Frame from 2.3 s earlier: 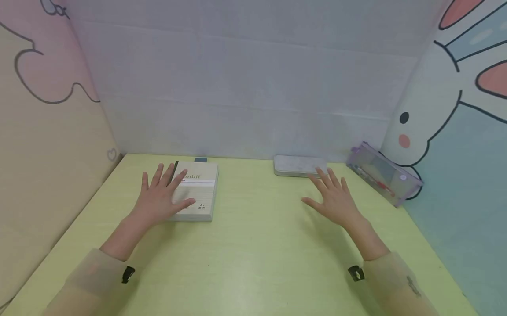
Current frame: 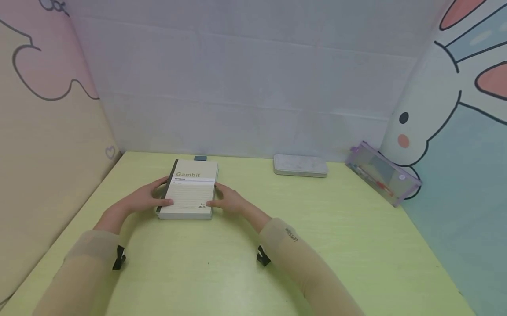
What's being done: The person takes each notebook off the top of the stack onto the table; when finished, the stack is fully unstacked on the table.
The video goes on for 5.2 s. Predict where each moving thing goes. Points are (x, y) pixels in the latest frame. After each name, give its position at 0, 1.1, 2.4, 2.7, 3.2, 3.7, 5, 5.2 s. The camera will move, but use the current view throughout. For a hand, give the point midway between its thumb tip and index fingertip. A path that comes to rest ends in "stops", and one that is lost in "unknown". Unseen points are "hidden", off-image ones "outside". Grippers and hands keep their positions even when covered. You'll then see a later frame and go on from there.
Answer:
beige Gambit notebook with black spine: (189, 186) (197, 187) (226, 170) (235, 173) (244, 183) (245, 191) stops
left hand: (169, 189) (171, 189) (201, 170) (212, 173) (224, 183) (224, 195) (190, 180) (181, 180)
right hand: (208, 191) (216, 192) (248, 178) (257, 180) (266, 190) (265, 197) (241, 188) (231, 187)

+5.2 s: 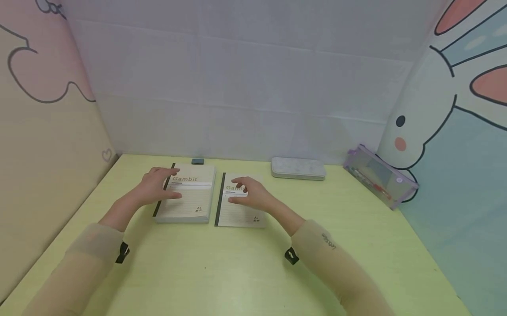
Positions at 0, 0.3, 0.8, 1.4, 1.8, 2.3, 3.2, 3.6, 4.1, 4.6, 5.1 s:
beige Gambit notebook with black spine: (187, 190) (187, 190) (187, 190) (187, 190) (191, 187) (199, 184) (223, 173) (243, 169) (267, 178) (287, 185) (296, 194)
left hand: (179, 183) (170, 184) (167, 189) (168, 189) (170, 185) (176, 182) (196, 172) (215, 168) (241, 176) (263, 183) (274, 193)
right hand: (229, 191) (215, 192) (203, 199) (204, 201) (205, 201) (217, 192) (244, 180) (265, 177) (289, 184) (307, 190) (313, 198)

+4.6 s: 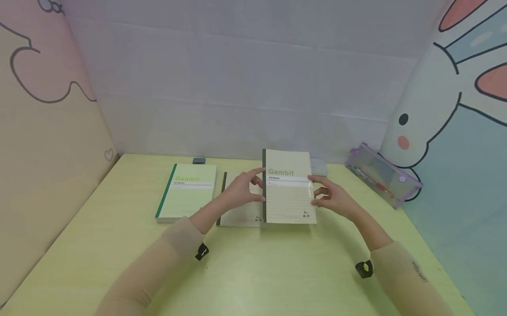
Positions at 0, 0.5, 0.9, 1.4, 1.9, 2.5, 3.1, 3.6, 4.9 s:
beige Gambit notebook with black spine: (288, 186) (297, 195) (296, 203) stops
left hand: (264, 183) (276, 192) (276, 200) (275, 204) (274, 203) (252, 189) (209, 176) (179, 176) (170, 190)
right hand: (308, 190) (315, 198) (313, 205) (311, 208) (308, 197) (284, 179) (252, 170) (225, 179) (205, 201)

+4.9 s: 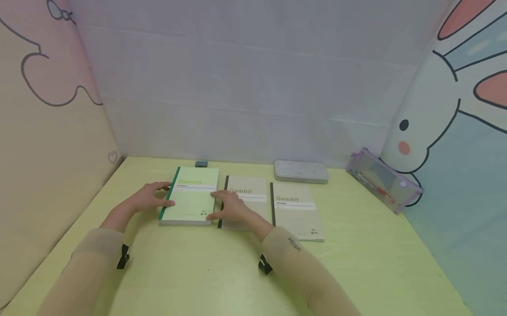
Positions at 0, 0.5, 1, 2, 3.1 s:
green Gambit notebook: (190, 193) (193, 192) (198, 189) (217, 173) (265, 153)
left hand: (172, 193) (174, 194) (177, 188) (191, 172) (239, 152)
right hand: (207, 205) (209, 205) (214, 201) (236, 180) (286, 159)

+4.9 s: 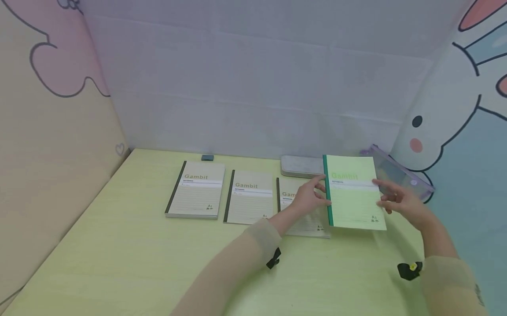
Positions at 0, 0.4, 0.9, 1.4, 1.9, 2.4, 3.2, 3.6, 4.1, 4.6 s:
green Gambit notebook: (353, 191) (356, 200) (353, 207) stops
left hand: (328, 188) (331, 197) (328, 208) (328, 213) (323, 202) (301, 188) (247, 181) (213, 175) (185, 177) (179, 181)
right hand: (375, 191) (376, 199) (372, 206) (371, 209) (366, 196) (346, 176) (298, 167) (268, 172) (234, 187) (217, 195)

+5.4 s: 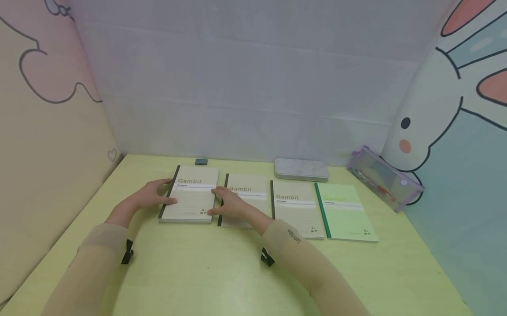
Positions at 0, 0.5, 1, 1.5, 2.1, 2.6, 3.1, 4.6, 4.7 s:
beige Gambit notebook with black spine: (191, 192) (192, 191) (193, 188) (194, 185) (190, 198) (185, 222) (177, 250) (171, 269) (171, 269)
left hand: (174, 190) (174, 189) (172, 183) (170, 179) (166, 191) (160, 207) (155, 228) (155, 220) (158, 213)
right hand: (208, 200) (208, 201) (211, 196) (213, 190) (213, 198) (211, 220) (204, 242) (204, 229) (206, 221)

